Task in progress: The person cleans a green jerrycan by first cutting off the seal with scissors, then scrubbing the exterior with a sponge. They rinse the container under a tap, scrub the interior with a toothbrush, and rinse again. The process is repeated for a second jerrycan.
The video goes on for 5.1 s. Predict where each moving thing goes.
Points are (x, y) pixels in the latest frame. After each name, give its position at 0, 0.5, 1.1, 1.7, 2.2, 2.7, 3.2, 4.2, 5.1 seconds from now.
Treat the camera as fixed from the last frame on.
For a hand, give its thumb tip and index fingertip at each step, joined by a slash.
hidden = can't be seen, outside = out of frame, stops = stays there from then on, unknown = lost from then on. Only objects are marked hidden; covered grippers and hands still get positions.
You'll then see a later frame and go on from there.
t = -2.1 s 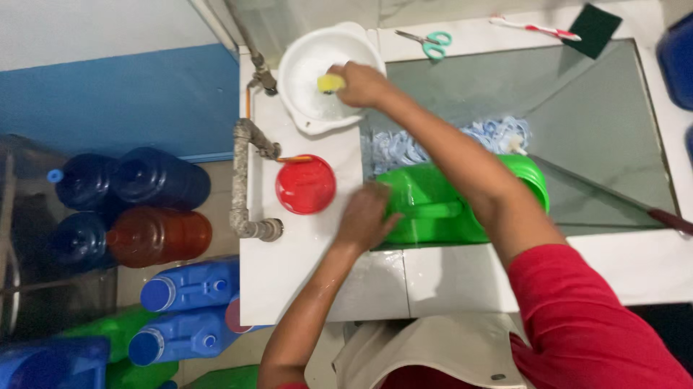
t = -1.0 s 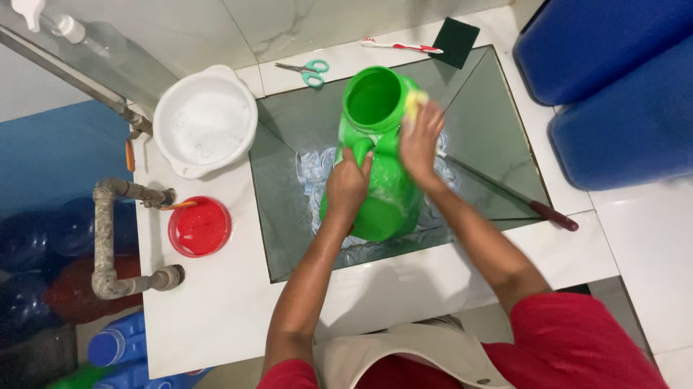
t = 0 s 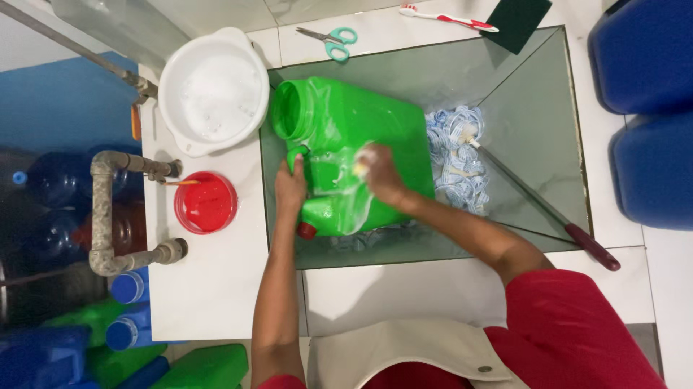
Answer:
green jerrycan: (357, 157) (348, 154) (353, 152) (393, 156) (397, 140) (394, 162) (389, 161) (400, 165) (402, 152)
yellow sponge: (363, 165) (409, 127) (392, 178) (451, 87) (436, 90) (389, 87) (445, 100) (361, 102) (415, 129)
left hand: (299, 154)/(297, 160) (288, 155)/(287, 164) (297, 148)/(292, 158) (368, 152)/(357, 151) (371, 110)/(342, 84) (381, 129)/(363, 104) (356, 148)/(342, 125) (381, 124)/(367, 99) (383, 137)/(359, 138)
right hand: (363, 173)/(360, 167) (394, 133)/(403, 119) (385, 182)/(389, 163) (462, 91)/(455, 80) (435, 104)/(433, 89) (404, 81)/(406, 70) (428, 84)/(420, 85) (375, 148)/(376, 137) (411, 136)/(419, 116)

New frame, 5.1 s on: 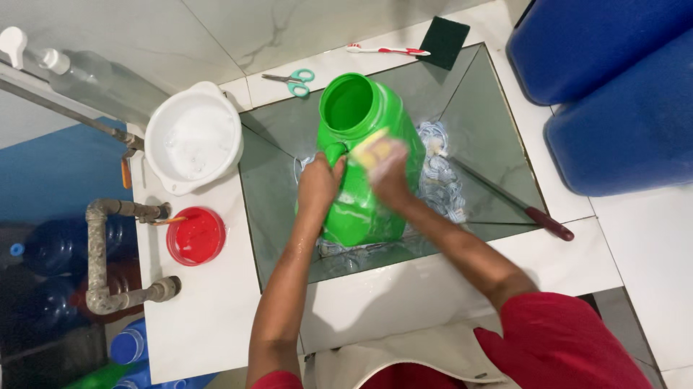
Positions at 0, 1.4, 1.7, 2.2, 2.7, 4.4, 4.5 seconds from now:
green jerrycan: (363, 168) (329, 199) (334, 184) (366, 184) (362, 188) (362, 182) (345, 186)
yellow sponge: (371, 148) (331, 140) (348, 193) (365, 117) hidden (219, 136) (219, 136)
left hand: (345, 158)/(325, 164) (281, 213)/(283, 221) (292, 200)/(293, 202) (346, 182)/(334, 177) (356, 188)/(347, 177) (350, 188)/(342, 176) (333, 189)/(323, 173)
right hand: (370, 155)/(372, 136) (344, 139)/(348, 134) (345, 196)/(354, 175) (348, 129)/(369, 121) (402, 193)/(406, 176) (238, 127)/(236, 123) (295, 83)/(297, 85)

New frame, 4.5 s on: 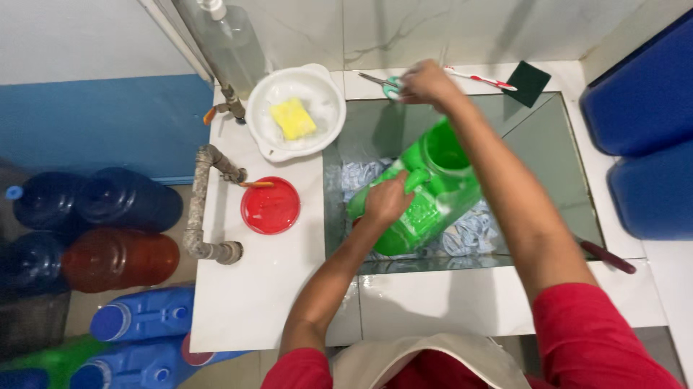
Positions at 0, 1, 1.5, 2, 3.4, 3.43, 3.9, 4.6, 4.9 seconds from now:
green jerrycan: (422, 192) (447, 179) (450, 160) (434, 170) (437, 199) (434, 196) (438, 210) (303, 200) (297, 208)
teal-handled scissors: (386, 84) (386, 84) (386, 84) (386, 84) (399, 79) (397, 76) (430, 152) (571, 176) (568, 174)
left hand: (410, 192)/(402, 175) (445, 155)/(431, 138) (445, 125)/(444, 106) (413, 147)/(403, 150) (415, 223)/(404, 209) (411, 224)/(403, 210) (405, 220)/(399, 210) (233, 205)/(220, 208) (227, 208)/(216, 213)
right hand: (399, 87)/(398, 90) (421, 74)/(417, 77) (434, 76)/(428, 81) (435, 83)/(427, 91) (403, 91)/(406, 81) (403, 91)/(407, 83) (441, 147)/(439, 144) (582, 196)/(576, 166) (588, 188)/(578, 165)

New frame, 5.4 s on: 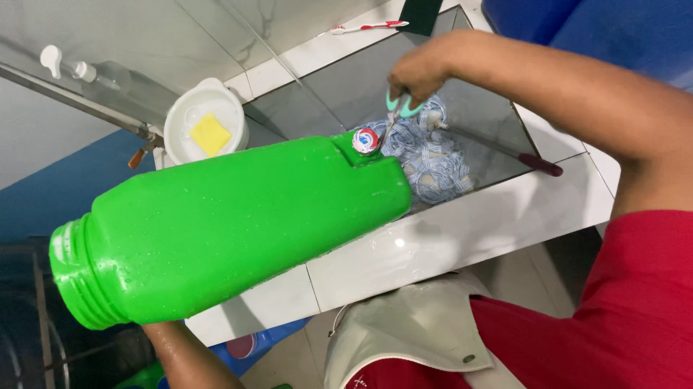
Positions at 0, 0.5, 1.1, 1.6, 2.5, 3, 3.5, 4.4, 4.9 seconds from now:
green jerrycan: (233, 225) (246, 222) (271, 230) (235, 215) (351, 165) (346, 153) (347, 127) (339, 147) (340, 131)
teal-handled scissors: (394, 115) (416, 146) (349, 144) (383, 89) (316, 56) stops
red and white toothbrush: (368, 27) (368, 27) (368, 27) (368, 27) (368, 27) (368, 27) (368, 27) (356, 37) (316, 99)
left hand: (157, 251)/(154, 258) (149, 256)/(147, 261) (141, 259)/(138, 256) (134, 271)/(124, 267) (310, 180)/(301, 181) (316, 152)/(299, 148) (336, 106)/(323, 89) (324, 128)/(311, 141) (333, 117)/(319, 125)
right hand: (413, 115)/(394, 104) (432, 155)/(440, 136) (364, 154)/(357, 140) (386, 100)/(389, 106) (294, 81)/(296, 86) (292, 73)/(294, 83) (297, 60)/(298, 67) (379, 27)/(379, 25) (369, 117)/(347, 103)

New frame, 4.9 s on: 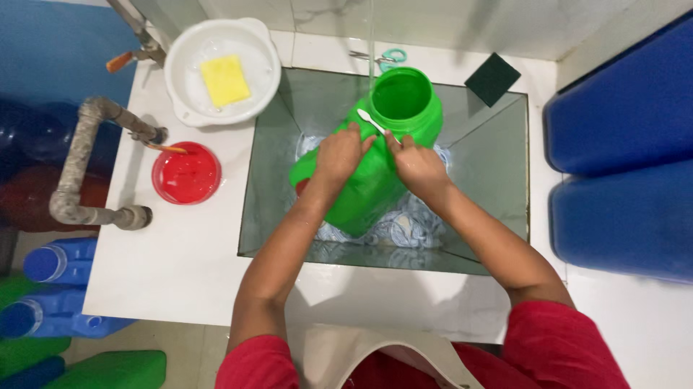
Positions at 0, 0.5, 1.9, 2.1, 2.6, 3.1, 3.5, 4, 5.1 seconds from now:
green jerrycan: (370, 157) (365, 148) (373, 178) (364, 177) (287, 97) (203, 129) (197, 132) (223, 150) (407, 140)
red and white toothbrush: (378, 126) (370, 115) (427, 77) stops
left hand: (371, 140)/(351, 139) (367, 138)/(346, 138) (361, 134)/(344, 137) (354, 147)/(351, 151) (246, 193)/(265, 189) (121, 266)/(162, 244) (108, 265)/(140, 243) (130, 276)/(162, 252) (197, 146)/(195, 46)
right hand: (413, 165)/(399, 140) (393, 151)/(386, 133) (362, 96)/(358, 88) (362, 153)/(346, 121) (272, 3)/outside outside outside (245, 9)/outside (463, 128)/(488, 120)

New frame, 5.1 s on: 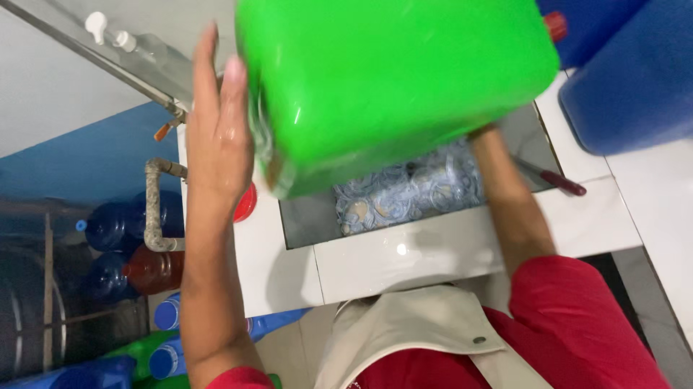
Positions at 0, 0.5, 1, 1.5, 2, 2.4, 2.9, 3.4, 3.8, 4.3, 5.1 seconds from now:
green jerrycan: (390, 81) (380, 161) (356, 151) (366, 153) (362, 172) (305, 134) (297, 143) (383, 94) (448, 56) (434, 65) (437, 75)
orange valve lever: (222, 195) (222, 195) (222, 195) (222, 195) (222, 195) (222, 195) (222, 195) (222, 195) hidden hidden (166, 188)
left hand: (229, 78)/(213, 37) (366, 161)/(348, 152) (337, 139)/(323, 135) (344, 120)/(338, 135) (317, 196)/(329, 194) (295, 227)/(312, 216) (255, 268)/(274, 250) (176, 141)/(181, 126) (212, 164)/(213, 164) (176, 174)/(169, 169) (179, 181)/(168, 179)
right hand: (447, 69)/(467, 54) (361, 142)/(345, 113) (336, 70)/(334, 79) (337, 81)/(343, 82) (334, 142)/(321, 109) (248, 13)/outside (277, 8)/outside (382, 99)/(383, 105) (382, 128)/(381, 133) (381, 133)/(380, 137) (384, 137)/(383, 137)

